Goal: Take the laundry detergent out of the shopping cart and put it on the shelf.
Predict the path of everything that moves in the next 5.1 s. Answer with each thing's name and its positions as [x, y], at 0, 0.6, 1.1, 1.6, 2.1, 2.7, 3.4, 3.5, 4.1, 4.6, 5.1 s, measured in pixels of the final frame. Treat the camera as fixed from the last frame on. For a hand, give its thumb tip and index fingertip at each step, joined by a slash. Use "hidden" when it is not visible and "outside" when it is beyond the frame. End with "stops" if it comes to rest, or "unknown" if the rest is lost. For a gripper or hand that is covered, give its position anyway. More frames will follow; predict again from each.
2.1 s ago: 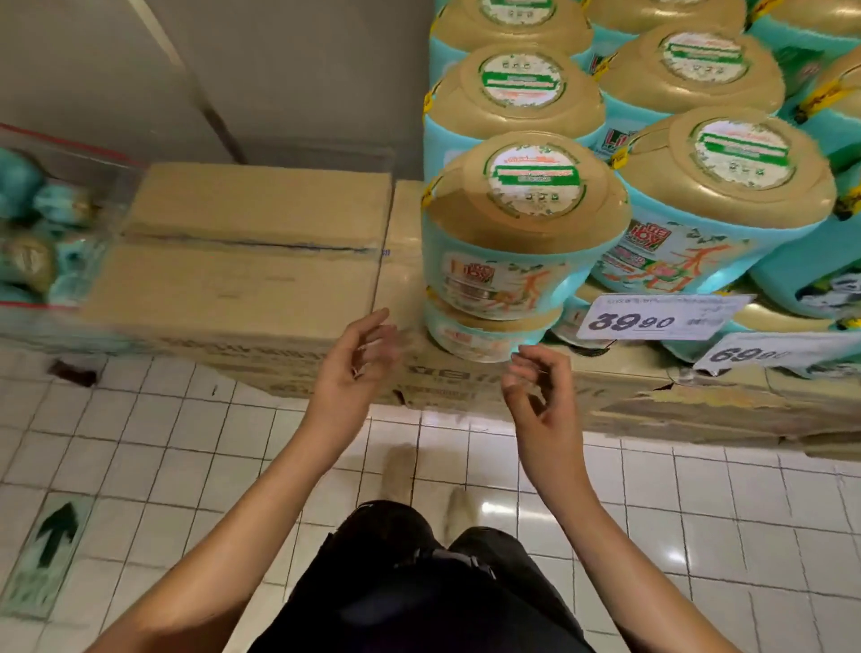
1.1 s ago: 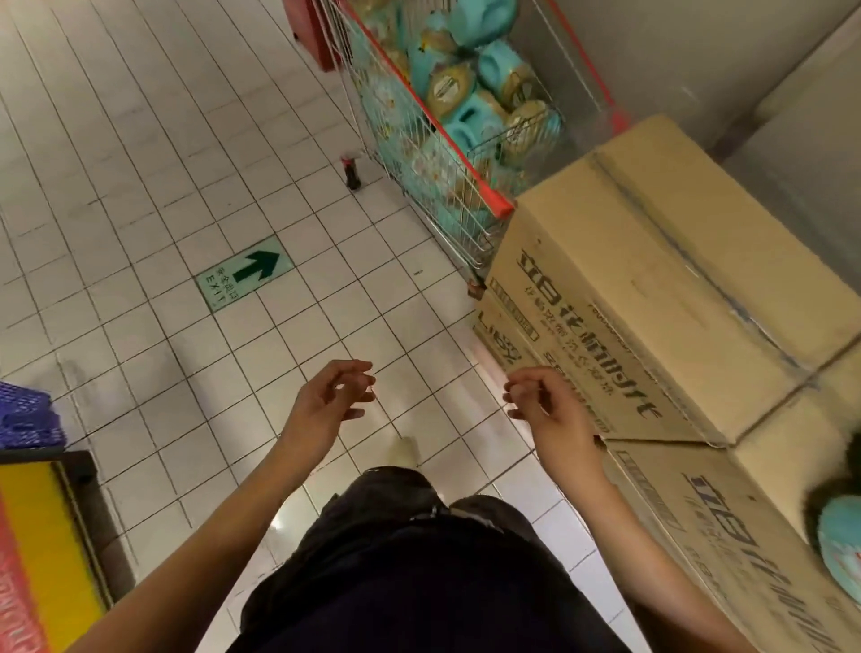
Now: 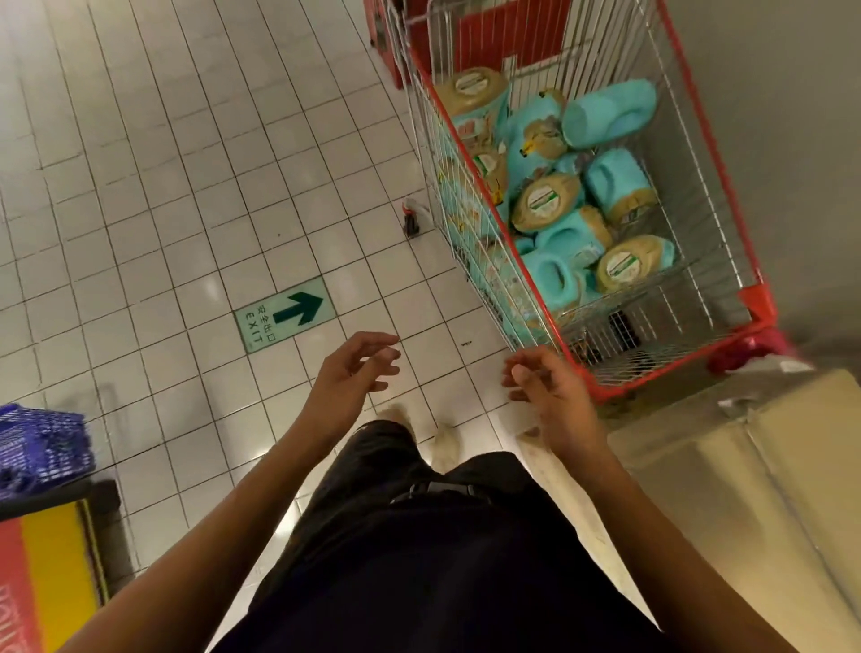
teal detergent bottle with gold lid: [538, 287] [538, 287] [538, 287] [538, 287] [534, 270] [554, 196] [580, 174] [578, 174] [578, 267] [539, 470] outside
left hand: [383, 351]/[395, 341] [434, 176]/[444, 175] [542, 221]/[540, 223] [542, 239]/[538, 242] [527, 212]/[530, 212] [595, 108]/[580, 165] [606, 67]/[601, 108] [602, 66]/[603, 103] [662, 146]/[631, 211] [661, 456]/[611, 480] outside
right hand: [516, 369]/[507, 364] [522, 225]/[515, 221] [565, 238]/[562, 238] [571, 257]/[574, 252] [548, 249]/[553, 249] [616, 171]/[614, 141] [681, 109]/[643, 123] [682, 112]/[642, 130] [673, 269]/[643, 254] [596, 604]/[586, 540] outside

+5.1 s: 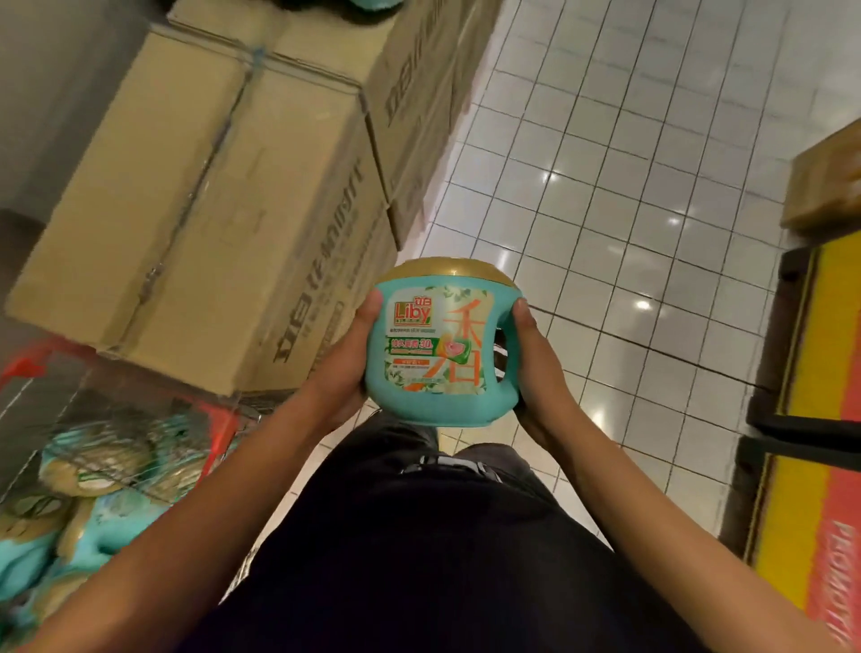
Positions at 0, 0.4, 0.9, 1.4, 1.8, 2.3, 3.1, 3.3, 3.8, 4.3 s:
teal detergent bottle with gold lid: [443, 342] [497, 199] [480, 86] [397, 61] [318, 32] [297, 5] outside outside outside outside
left hand: [382, 291]/[421, 305] [445, 132]/[475, 166] [428, 17]/[454, 62] [368, 44]/[359, 59] [319, 33]/[283, 47] [336, 50]/[239, 9] [189, 24]/outside [158, 6]/outside [124, 8]/outside [121, 14]/[63, 23]
right hand: [519, 301]/[482, 306] [573, 150]/[532, 172] [531, 17]/[498, 67] outside/[387, 32] outside outside outside outside outside outside

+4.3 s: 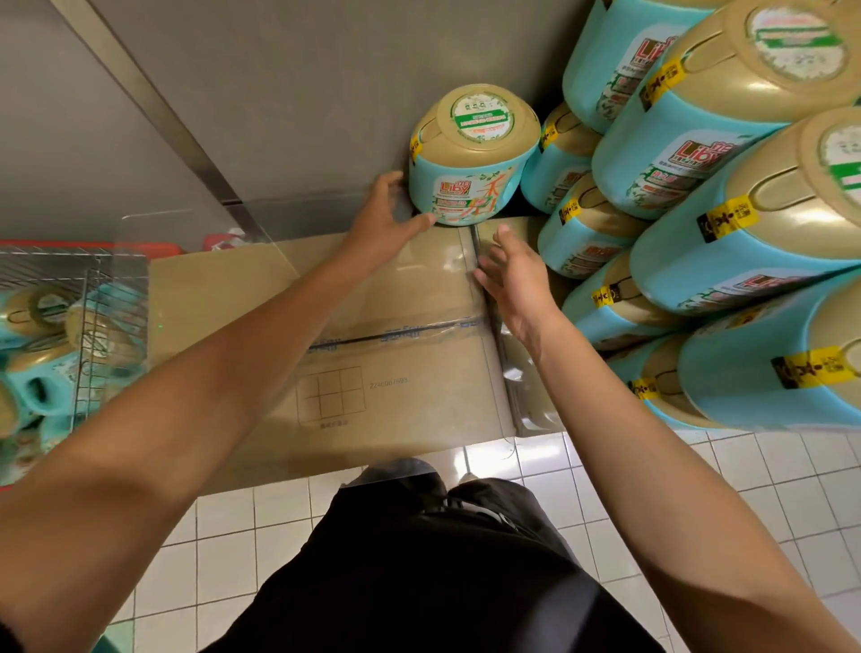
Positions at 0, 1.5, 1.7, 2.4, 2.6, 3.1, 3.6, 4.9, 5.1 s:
left hand: [434, 222]/[400, 180] outside outside outside outside outside outside outside outside
right hand: [496, 232]/[487, 238] outside outside outside outside outside outside outside outside

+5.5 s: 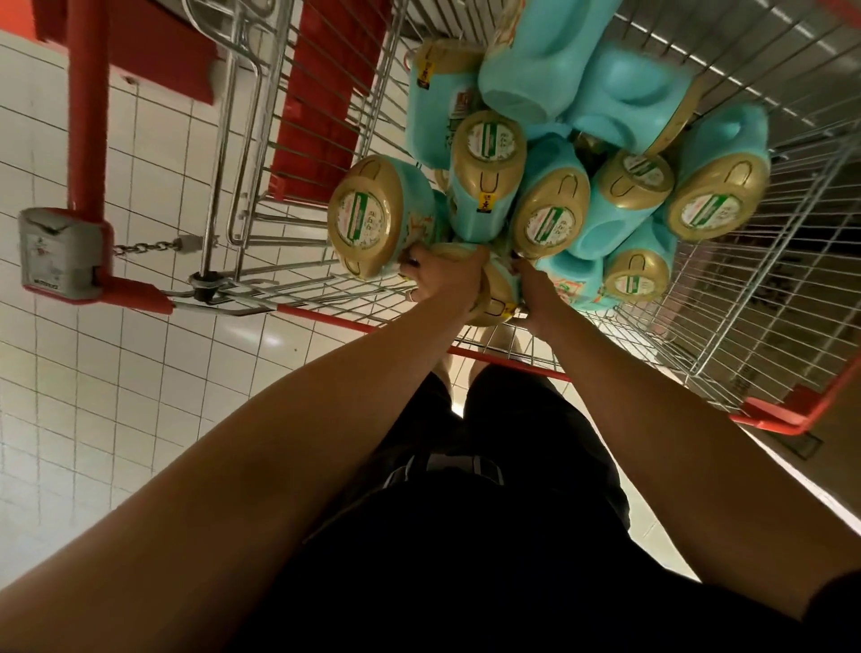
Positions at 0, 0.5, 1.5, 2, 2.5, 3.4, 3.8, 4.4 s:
teal detergent bottle with gold lid: [482, 284] [478, 277] [533, 296] [695, 569] outside outside outside outside
left hand: [484, 250]/[416, 246] [465, 254]/[416, 220] [478, 273]/[523, 257] [729, 543]/[711, 480] outside outside outside outside
right hand: [510, 258]/[501, 268] [530, 239]/[504, 253] [604, 337]/[559, 293] [836, 631]/[753, 535] outside outside outside outside

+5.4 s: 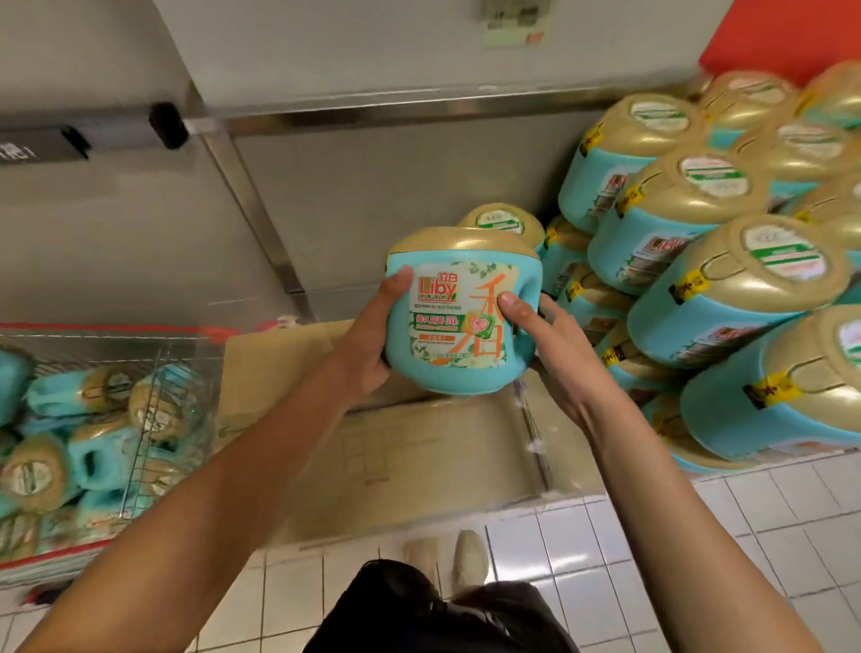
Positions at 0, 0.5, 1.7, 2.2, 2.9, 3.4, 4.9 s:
teal detergent bottle with gold lid: [463, 311] [500, 167] [518, 166] [518, 168] [518, 171] hidden hidden
left hand: [420, 274]/[445, 283] [459, 161]/[455, 144] [502, 271]/[465, 229] [500, 274]/[459, 235] [382, 397]/[380, 384] outside outside
right hand: [498, 297]/[494, 294] [500, 204]/[540, 166] [482, 229]/[542, 188] [503, 247]/[550, 205] [442, 364]/[435, 352] [239, 545]/[224, 545] outside

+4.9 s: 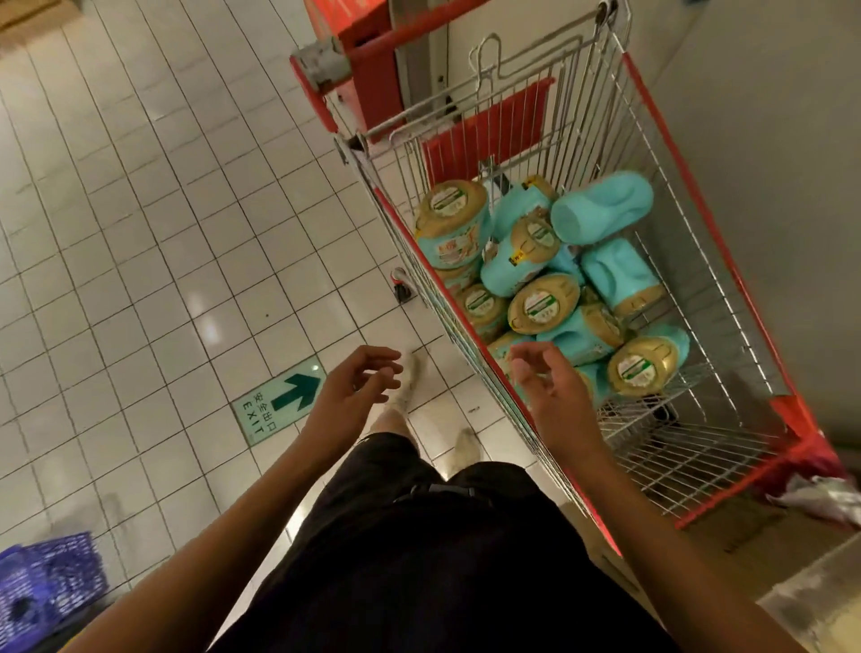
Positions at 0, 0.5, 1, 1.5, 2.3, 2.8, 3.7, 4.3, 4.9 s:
teal detergent bottle with gold lid: [452, 225] [452, 225] [452, 225] [458, 222] [475, 205] [449, 205] [533, 392] outside outside
left hand: [383, 370]/[396, 359] [396, 216]/[407, 212] [429, 193]/[424, 181] [453, 229]/[434, 190] [454, 179]/[457, 172] [429, 111]/[432, 159] [568, 303]/[569, 344] outside outside
right hand: [515, 360]/[511, 353] [469, 242]/[468, 237] [482, 221]/[484, 211] [488, 214]/[490, 202] [499, 171]/[495, 167] [491, 175]/[473, 193] [592, 438]/[562, 402] outside outside

